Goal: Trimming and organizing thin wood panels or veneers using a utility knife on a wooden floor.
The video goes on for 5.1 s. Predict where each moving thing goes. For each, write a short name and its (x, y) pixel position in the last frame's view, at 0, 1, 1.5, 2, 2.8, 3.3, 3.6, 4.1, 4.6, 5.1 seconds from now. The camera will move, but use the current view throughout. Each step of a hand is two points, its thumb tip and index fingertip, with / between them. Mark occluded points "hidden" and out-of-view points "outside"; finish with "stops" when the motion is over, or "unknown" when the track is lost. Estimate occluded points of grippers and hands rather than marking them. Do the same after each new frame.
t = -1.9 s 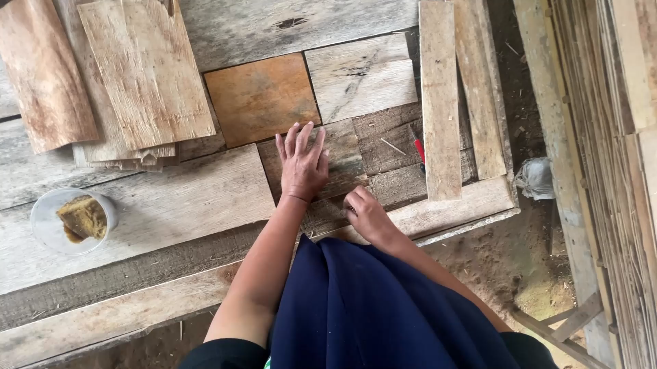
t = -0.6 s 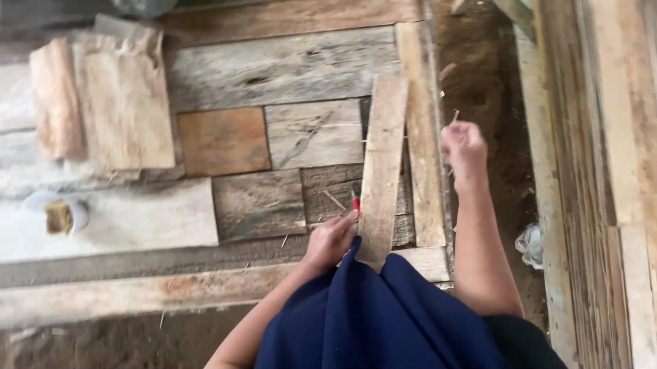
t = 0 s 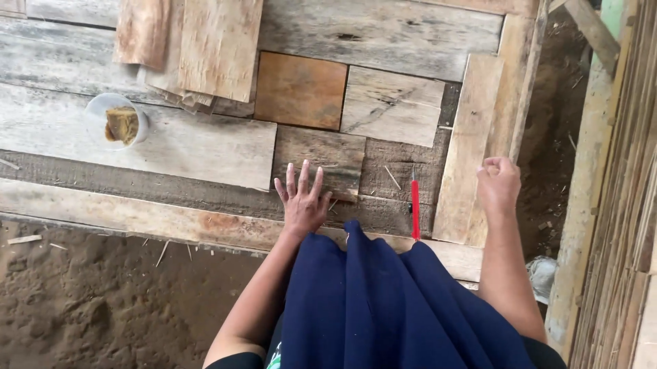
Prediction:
red utility knife: (415, 205) (415, 205) (415, 205) (415, 205) (415, 205) (415, 205) (415, 205) (415, 205) (409, 205) (356, 164)
thin wood splinter: (392, 177) (392, 177) (392, 177) (392, 177) (393, 165) (378, 184) (399, 201) (537, 176) hidden hidden
left hand: (329, 194)/(322, 171) (356, 143)/(353, 114) (356, 139)/(358, 115) (355, 138)/(359, 118) (338, 207)/(331, 202) (332, 201)/(332, 198) (384, 219)/(380, 216) (392, 242)/(401, 230) (322, 208)/(328, 198) (282, 163)/(282, 149)
right hand: (476, 172)/(486, 165) (430, 135)/(446, 121) (429, 134)/(447, 118) (431, 132)/(455, 110) (401, 170)/(403, 172) (379, 190)/(383, 187) (395, 204)/(397, 202) (562, 195)/(576, 183) (407, 204)/(416, 199) (350, 165)/(356, 163)

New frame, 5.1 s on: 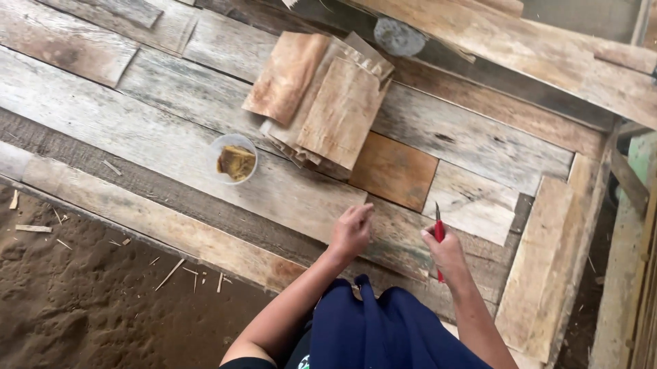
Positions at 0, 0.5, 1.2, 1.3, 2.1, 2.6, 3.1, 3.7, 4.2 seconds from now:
red utility knife: (439, 236) (457, 238) (519, 270) (508, 269) (418, 230) (536, 282) (522, 305) stops
long narrow wood strip: (532, 261) (532, 261) (512, 237) (512, 239) (413, 213) (389, 182) stops
pale veneer sheet with jagged end: (341, 113) (341, 113) (429, 153) (436, 167) (421, 166) (475, 216) (493, 250) stops
left hand: (370, 220)/(372, 207) (338, 160)/(334, 163) (393, 210)/(387, 206) (401, 220)/(395, 214) (380, 234)/(374, 229) (409, 242)/(407, 232) (428, 257)/(436, 244) (426, 257)/(438, 244) (431, 261)/(437, 244)
right hand: (423, 234)/(426, 232) (446, 234)/(453, 233) (497, 265)/(528, 266) (486, 263)/(521, 263) (404, 239)/(427, 214) (531, 261)/(531, 255) (511, 284)/(517, 287) stops

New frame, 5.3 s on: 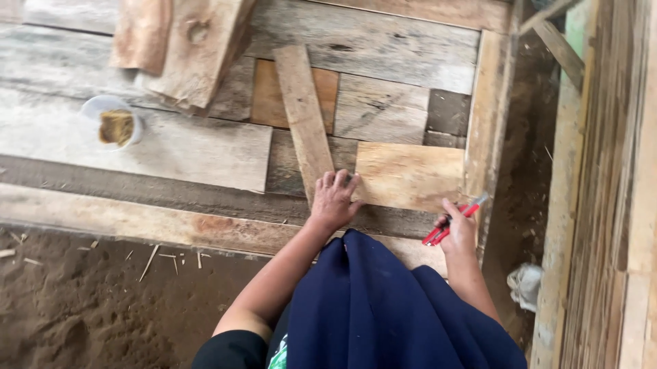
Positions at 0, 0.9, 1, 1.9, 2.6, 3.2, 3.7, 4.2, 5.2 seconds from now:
red utility knife: (455, 220) (389, 171) (365, 153) (237, 82) (273, 72) (341, 133) (433, 223) (414, 221) (508, 195)
pale veneer sheet with jagged end: (409, 177) (325, 133) (298, 121) (154, 22) stops
long dark-streaked veneer panel: hidden hidden hidden outside (246, 41) (328, 67) (451, 174) (436, 175) (429, 177)
veneer sheet with knot hole: (198, 41) (198, 41) (198, 41) (177, 75) stops
left hand: (362, 205)/(358, 178) (210, 130)/(177, 96) (204, 126)/(166, 89) (163, 104)/(146, 68) (164, 105)/(147, 68) (233, 120)/(228, 107) (329, 182)/(336, 163) (354, 189)/(361, 165) (353, 192)/(359, 169)
right hand: (446, 199)/(456, 206) (377, 153)/(389, 157) (353, 137)/(365, 142) (219, 80)/(225, 75) (257, 57)/(268, 53) (337, 109)/(348, 112) (442, 201)/(442, 206) (424, 201)/(421, 204) (489, 195)/(506, 188)

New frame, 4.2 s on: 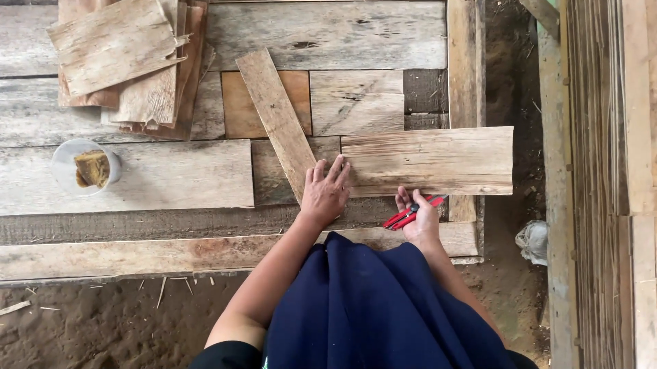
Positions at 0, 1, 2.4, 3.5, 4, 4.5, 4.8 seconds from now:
red utility knife: (413, 212) (506, 169) (416, 157) (458, 203) (507, 184) (502, 186) (502, 186)
long dark-streaked veneer panel: (427, 162) (421, 164) (419, 167) (412, 169) stops
left hand: (345, 190)/(348, 165) (345, 193)/(347, 168) (345, 188)/(350, 161) (327, 182)/(329, 153) (339, 198)/(339, 162) (352, 195)/(343, 163) (357, 189)/(355, 162)
right hand: (419, 190)/(417, 193) (486, 172)/(502, 162) (415, 165)/(416, 138) (458, 197)/(460, 192) (487, 178)/(497, 170) (482, 182)/(493, 173) (484, 183)/(493, 174)

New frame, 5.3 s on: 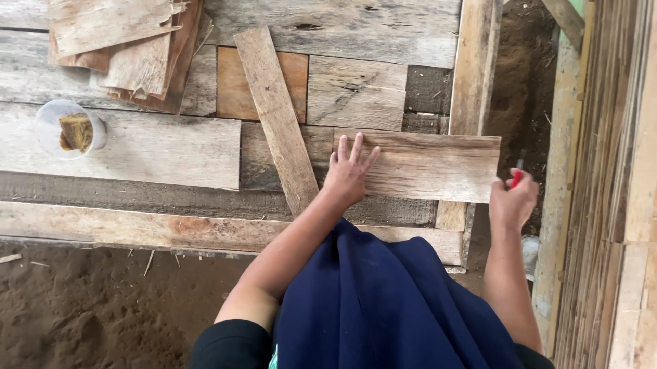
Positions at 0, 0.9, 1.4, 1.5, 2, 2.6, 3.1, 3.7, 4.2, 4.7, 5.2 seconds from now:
red utility knife: (515, 178) (342, 206) (357, 198) (396, 205) (438, 227) (430, 219) (427, 218) (426, 216) (425, 214) (426, 215) (423, 224)
long narrow wood strip: (278, 119) (267, 108) (352, 86) (421, 103) (460, 140) (450, 135) (445, 132) stops
long dark-streaked veneer panel: (417, 166) (405, 156) (397, 145) (397, 145) (416, 162) (430, 160) (431, 157) stops
left hand: (356, 182)/(374, 149) (349, 148)/(360, 130) (316, 133)/(340, 121) (348, 152)/(363, 145) (415, 180)/(419, 149) (409, 177)/(422, 148) (423, 181)/(426, 150) (420, 180)/(426, 149) (422, 176)/(426, 147) (426, 183)/(427, 146) (423, 183)/(434, 144)
right hand: (498, 184)/(510, 175) (304, 188)/(299, 191) (335, 207)/(367, 169) (374, 212)/(409, 179) (420, 230)/(452, 198) (413, 221)/(443, 191) (410, 220)/(439, 188) (413, 221)/(441, 188) (413, 220)/(442, 188) (412, 221)/(440, 187) (415, 235)/(435, 200)

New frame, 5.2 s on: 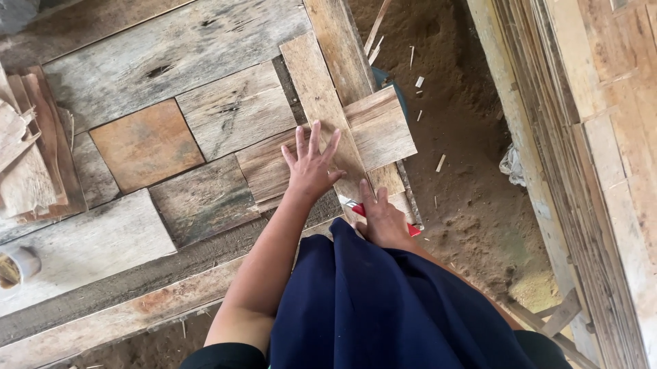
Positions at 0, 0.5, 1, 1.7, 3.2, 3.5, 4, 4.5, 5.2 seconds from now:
red utility knife: (363, 211) (364, 136) (346, 129) (349, 141) (355, 169) (355, 170) (361, 188) (407, 147) (418, 169)
long narrow wood strip: (325, 118) (324, 126) (322, 123) (323, 121) (319, 128) (317, 127) (319, 122) (320, 126) (329, 131)
long dark-streaked veneer panel: (326, 148) (317, 154) (316, 155) (317, 154) (313, 159) (312, 160) (313, 156) (281, 171) (270, 175)
left hand: (344, 173)/(336, 130) (336, 177)/(336, 136) (337, 178)/(334, 138) (338, 177)/(335, 137) (334, 179)/(333, 138) (326, 177)/(341, 141) (326, 170)/(344, 138) (335, 176)/(344, 139) (325, 164)/(324, 133)
right hand: (359, 226)/(366, 182) (359, 144)/(369, 144) (346, 138)/(354, 134) (350, 153)/(357, 150) (358, 179)/(364, 178) (356, 180)/(364, 178) (369, 198)/(370, 197) (397, 156)/(411, 141) (398, 164)/(405, 158)

